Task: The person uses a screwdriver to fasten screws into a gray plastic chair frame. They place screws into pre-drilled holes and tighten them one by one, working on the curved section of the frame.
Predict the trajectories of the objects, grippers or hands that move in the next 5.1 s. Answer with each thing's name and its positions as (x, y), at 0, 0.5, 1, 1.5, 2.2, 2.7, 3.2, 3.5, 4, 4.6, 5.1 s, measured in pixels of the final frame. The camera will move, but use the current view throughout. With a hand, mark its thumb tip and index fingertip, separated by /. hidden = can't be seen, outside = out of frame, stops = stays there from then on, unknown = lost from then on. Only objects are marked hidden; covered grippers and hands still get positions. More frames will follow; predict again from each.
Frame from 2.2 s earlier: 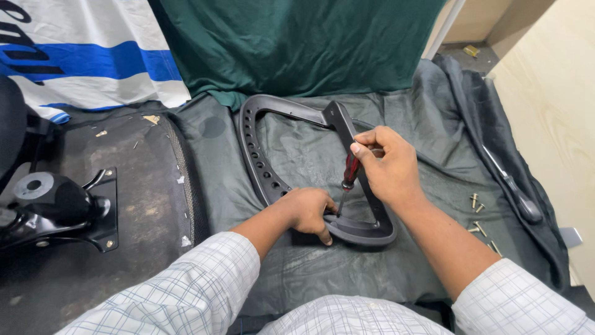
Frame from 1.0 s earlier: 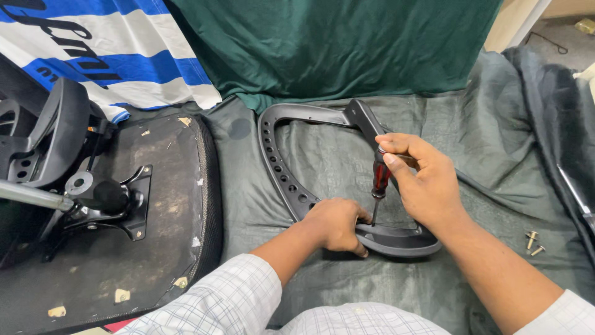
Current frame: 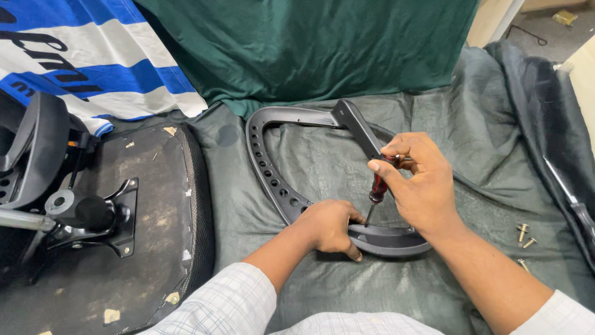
red and black screwdriver: (377, 189) (380, 188) (378, 187) (381, 185) (379, 185) (367, 185) (365, 188) (365, 188) (368, 189) (369, 188) (373, 187)
right hand: (378, 164)/(386, 154) (395, 162)/(394, 152) (393, 157)/(390, 148) (400, 155)/(394, 147) (389, 154)/(384, 146) (374, 155)/(368, 143) (359, 167)/(365, 154) (363, 160)/(363, 149) (365, 163)/(370, 152) (367, 161)/(372, 150) (378, 159)/(378, 147)

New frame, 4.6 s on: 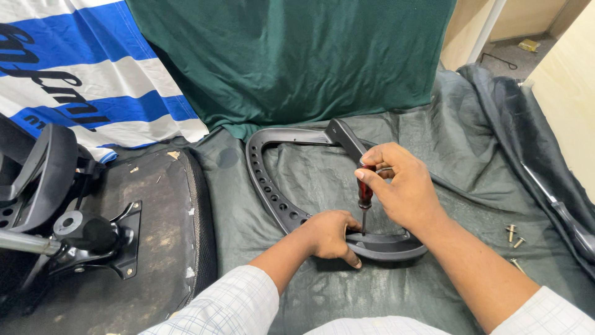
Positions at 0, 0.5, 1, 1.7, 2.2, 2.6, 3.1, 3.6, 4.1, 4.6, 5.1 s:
red and black screwdriver: (365, 195) (368, 194) (370, 195) (378, 197) (376, 198) (376, 195) (372, 196) (374, 199) (371, 197) stops
right hand: (361, 171)/(366, 161) (372, 169)/(371, 159) (372, 169)/(372, 161) (390, 169)/(387, 159) (375, 175)/(384, 167) (388, 168)/(384, 158) (373, 175)/(376, 164) (373, 176)/(382, 170) (375, 173)/(379, 165) (373, 174)/(370, 166) (376, 176)/(374, 167)

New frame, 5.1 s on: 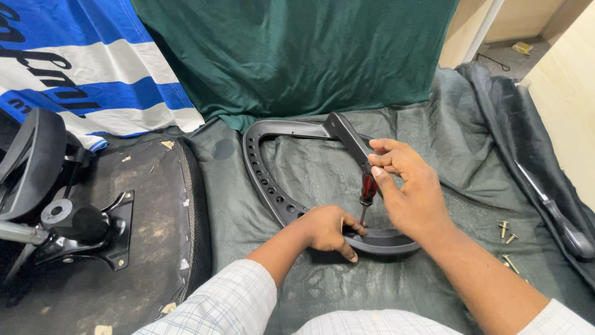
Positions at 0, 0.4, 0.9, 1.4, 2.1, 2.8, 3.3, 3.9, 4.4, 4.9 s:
red and black screwdriver: (368, 193) (373, 195) (373, 194) (372, 188) (366, 187) (422, 184) (530, 289) hidden hidden (524, 318)
left hand: (352, 263)/(361, 232) (352, 263)/(362, 233) (352, 262)/(361, 233) (349, 262)/(345, 232) (350, 263)/(353, 235) (352, 260)/(359, 227) (442, 245)/(445, 224) (436, 279)/(463, 263) (449, 258)/(462, 249) (374, 231)/(364, 223)
right hand: (376, 170)/(374, 161) (378, 170)/(380, 159) (372, 172)/(379, 161) (370, 164)/(382, 156) (374, 155)/(374, 147) (434, 146)/(435, 130) (482, 228)/(479, 230) (485, 263)/(482, 259) (476, 256)/(480, 256) (488, 257)/(489, 259)

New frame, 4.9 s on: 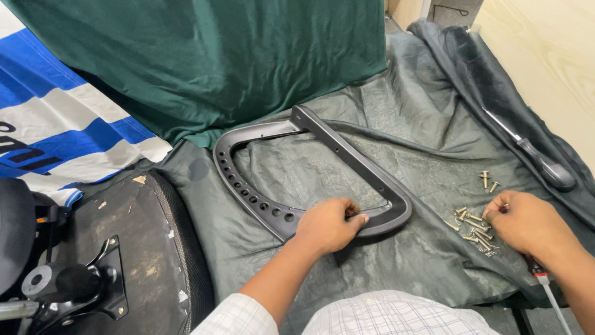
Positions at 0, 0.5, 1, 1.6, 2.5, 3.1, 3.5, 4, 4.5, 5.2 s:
gray plastic chair armrest frame: (311, 177) (309, 179) (312, 181) (321, 184) (320, 184) (319, 186) stops
red and black screwdriver: (537, 270) (511, 262) (488, 258) (482, 262) (477, 265) (473, 263) (469, 265) (467, 266) (459, 270) (458, 266)
small silver screw: hidden (456, 207) (438, 208) (433, 216) (428, 220) (423, 216) (416, 218) (414, 220) (404, 223) (406, 223)
left hand: (365, 220)/(355, 213) (332, 256)/(323, 217) (330, 253)/(334, 219) (368, 208)/(351, 217) (369, 221)/(348, 220) (359, 224)/(345, 226) (357, 224)/(347, 226) (342, 227)/(355, 222) (333, 232)/(355, 224) (334, 227)/(352, 223)
right hand: (489, 215)/(491, 217) (456, 208)/(460, 209) (436, 208)/(435, 209) (435, 211)/(432, 215) (431, 216)/(428, 218) (424, 214)/(421, 217) (416, 214)/(415, 220) (411, 218)/(412, 221) (403, 221)/(402, 224) (406, 220)/(404, 224)

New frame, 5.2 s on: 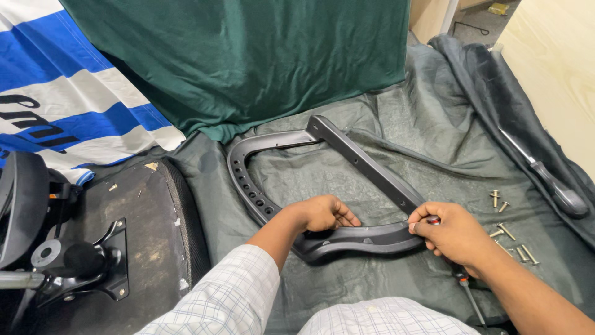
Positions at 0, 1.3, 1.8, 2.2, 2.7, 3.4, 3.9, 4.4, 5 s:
red and black screwdriver: (461, 275) (463, 272) (473, 275) (443, 236) hidden hidden hidden hidden hidden
small silver screw: (412, 229) (411, 224) (419, 226) (382, 206) hidden hidden hidden hidden (364, 203)
left hand: (338, 227)/(357, 225) (349, 223)/(357, 221) (355, 224)/(364, 220) (353, 224)/(362, 220) (364, 221)/(356, 219) (359, 218)/(357, 216) (334, 221)/(337, 217) (326, 218)/(342, 216) (337, 224)/(340, 219)
right hand: (413, 226)/(410, 230) (412, 225)/(409, 224) (421, 226)/(419, 226) (382, 208)/(382, 207) (384, 208)/(378, 211) (385, 218)/(384, 219) (394, 220)/(393, 220) (392, 217)/(391, 220) (366, 203)/(367, 204)

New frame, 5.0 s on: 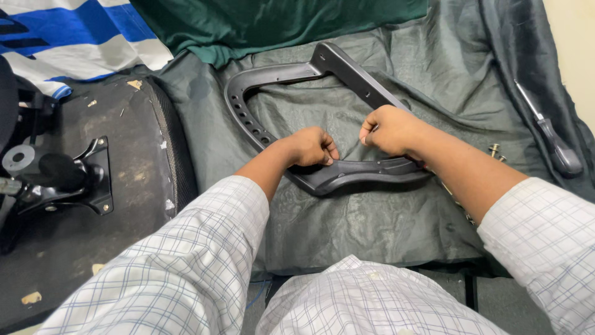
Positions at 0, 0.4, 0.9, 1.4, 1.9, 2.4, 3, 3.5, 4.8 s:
gray plastic chair armrest frame: (327, 119) (326, 120) (321, 121) (324, 123) (325, 125) (326, 123) (326, 124) (327, 124) (340, 122)
red and black screwdriver: hidden hidden hidden hidden hidden (375, 134) (353, 112) (353, 116) (340, 117)
small silver screw: (363, 142) (349, 155) (331, 156) (315, 159) (317, 161) (315, 160) (319, 160) (321, 161) (320, 153)
left hand: (332, 163)/(336, 159) (324, 157)/(337, 159) (307, 153)/(310, 153) (303, 161)/(299, 162) (306, 162)/(300, 167) (309, 158)/(308, 161) (316, 161)/(312, 159) (316, 160)/(314, 160) (320, 165)/(315, 156)
right hand: (366, 143)/(366, 144) (355, 154)/(355, 154) (332, 156)/(333, 150) (317, 161)/(318, 154) (320, 163)/(320, 156) (318, 116)/(322, 114) (358, 93)/(365, 70) (359, 98)/(368, 75) (351, 102)/(340, 64)

